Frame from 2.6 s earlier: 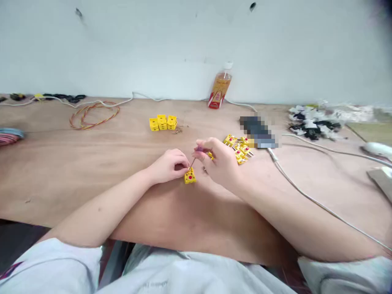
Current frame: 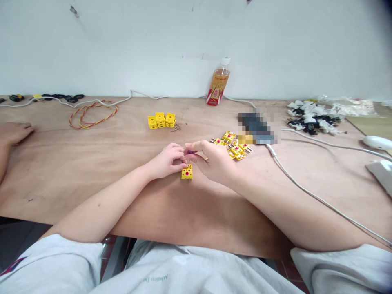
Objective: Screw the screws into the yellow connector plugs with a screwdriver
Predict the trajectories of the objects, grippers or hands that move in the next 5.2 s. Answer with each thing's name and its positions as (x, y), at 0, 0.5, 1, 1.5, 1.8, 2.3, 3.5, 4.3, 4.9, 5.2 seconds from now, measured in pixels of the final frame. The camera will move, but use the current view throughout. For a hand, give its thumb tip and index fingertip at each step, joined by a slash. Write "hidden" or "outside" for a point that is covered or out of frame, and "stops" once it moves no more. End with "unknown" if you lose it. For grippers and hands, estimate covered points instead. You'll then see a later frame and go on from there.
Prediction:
small screwdriver with purple-red handle: (189, 155) (189, 154) (192, 152) (191, 153) (190, 153) (191, 155) (206, 126) (198, 131) stops
left hand: (187, 165)/(187, 166) (187, 166)/(185, 166) (186, 165)/(186, 166) (185, 166)/(186, 166) (185, 165)/(186, 166) (182, 175)/(187, 167) (186, 175)/(189, 168) (184, 155)/(183, 144) stops
right hand: (189, 153)/(188, 154) (192, 155)/(188, 155) (192, 151)/(186, 146) (193, 153)/(186, 149) (191, 154)/(186, 148) (192, 153)/(186, 147) (208, 125)/(211, 123) (201, 137)/(197, 136) (202, 135)/(199, 136) (202, 132)/(199, 134)

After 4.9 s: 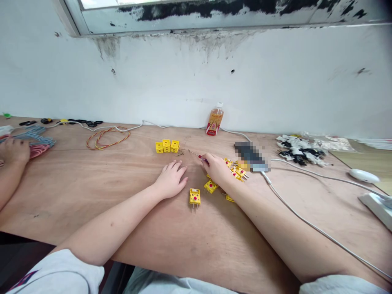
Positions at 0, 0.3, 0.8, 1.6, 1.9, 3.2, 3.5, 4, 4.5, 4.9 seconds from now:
small screwdriver with purple-red handle: (200, 157) (200, 155) (193, 163) (192, 165) (193, 164) (197, 167) (200, 168) (196, 175) stops
tiny metal screw: hidden hidden hidden (175, 166) (175, 165) (190, 180) (190, 181) (193, 188) stops
left hand: (186, 178)/(186, 169) (186, 179)/(185, 168) (176, 168)/(174, 162) (173, 165)/(173, 166) (174, 165)/(173, 166) (192, 182)/(189, 183) (193, 183)/(189, 184) (186, 188)/(194, 191) stops
right hand: (203, 161)/(201, 162) (203, 158)/(201, 159) (199, 166)/(196, 166) (199, 168)/(196, 169) (200, 168)/(197, 168) (197, 170)/(193, 156) (200, 172)/(198, 156) (193, 177)/(187, 165) (192, 180)/(184, 170) (191, 179)/(190, 174)

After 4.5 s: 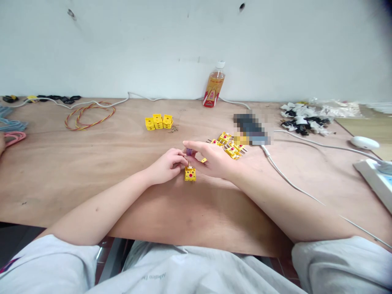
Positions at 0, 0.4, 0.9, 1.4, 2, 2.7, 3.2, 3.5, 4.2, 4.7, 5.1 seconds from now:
left hand: (181, 166)/(191, 167) (182, 166)/(192, 166) (186, 176)/(190, 169) (188, 181)/(191, 168) stops
right hand: (186, 157)/(177, 147) (185, 156)/(184, 152) (196, 151)/(183, 141) (192, 157)/(183, 146) (196, 152)/(186, 143) (198, 146)/(192, 140) (191, 153)/(189, 146) (189, 150)/(189, 146) (191, 148)/(195, 148) (190, 150)/(197, 151) (191, 146)/(189, 144)

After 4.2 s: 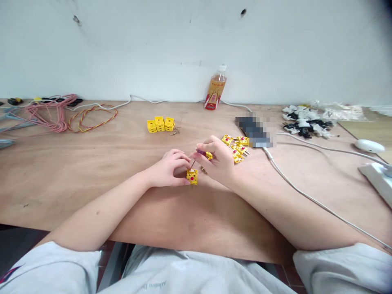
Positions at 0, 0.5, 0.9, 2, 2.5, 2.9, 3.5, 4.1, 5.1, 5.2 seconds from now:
small screwdriver with purple-red handle: (198, 154) (196, 156) (193, 154) (195, 157) (194, 156) (196, 156) (194, 156) (194, 158) stops
right hand: (194, 152)/(197, 151) (192, 153)/(199, 154) (194, 150)/(191, 147) (192, 152)/(193, 156) (195, 151)/(193, 153) (195, 148)/(199, 152) (192, 154)/(198, 155) (197, 156)/(194, 155) (193, 157)/(191, 156) (193, 158)/(194, 158)

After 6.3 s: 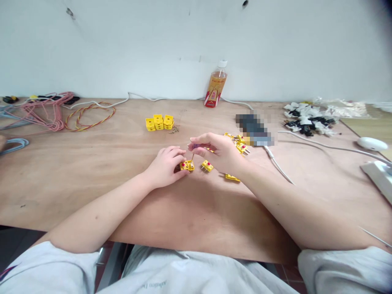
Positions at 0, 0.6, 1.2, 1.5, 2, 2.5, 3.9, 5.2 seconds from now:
small screwdriver with purple-red handle: (195, 150) (208, 132) (260, 141) (250, 157) (232, 154) (245, 154) (241, 143) (241, 143)
yellow connector plug with red dot: (187, 166) (187, 165) (185, 161) (185, 161) (180, 156) (181, 156) (185, 159) (188, 158)
left hand: (188, 173)/(187, 164) (188, 170)/(188, 163) (186, 166)/(184, 159) (185, 165)/(184, 158) (182, 159)/(180, 155) (181, 159)/(179, 155) (181, 151)/(181, 144) (163, 125)/(158, 120)
right hand: (194, 149)/(191, 146) (204, 133)/(203, 125) (258, 136)/(253, 138) (243, 151)/(242, 149) (219, 146)/(222, 148) (235, 147)/(232, 147) (194, 151)/(192, 140) (188, 164)/(190, 158)

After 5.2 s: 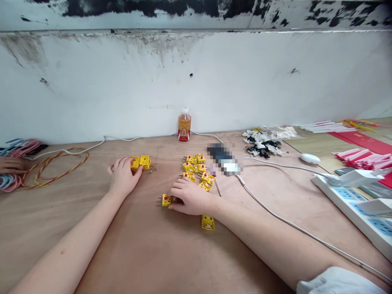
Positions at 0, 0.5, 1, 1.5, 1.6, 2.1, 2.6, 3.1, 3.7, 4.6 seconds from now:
yellow connector plug with red dot: (168, 200) (167, 200) (167, 196) (170, 191) stops
yellow connector cover: (135, 161) (132, 162) (151, 173) (162, 181) (163, 182) (167, 185) (171, 183) (170, 182) (164, 187) (169, 190)
left hand: (140, 166)/(135, 161) (137, 165)/(132, 157) (150, 179)/(154, 171) (163, 182)/(163, 178) (164, 182)/(165, 176) (168, 187)/(167, 177) (167, 183)/(168, 180) (169, 186)/(171, 187) (163, 183)/(162, 190) (166, 194)/(167, 182)
right hand: (168, 207)/(170, 200) (168, 207)/(170, 200) (167, 202)/(169, 196) (171, 193)/(170, 184) (171, 190)/(169, 178) (171, 192)/(170, 181) (169, 193)/(176, 184) (170, 192)/(174, 183) (173, 189)/(165, 175) (174, 193)/(170, 190)

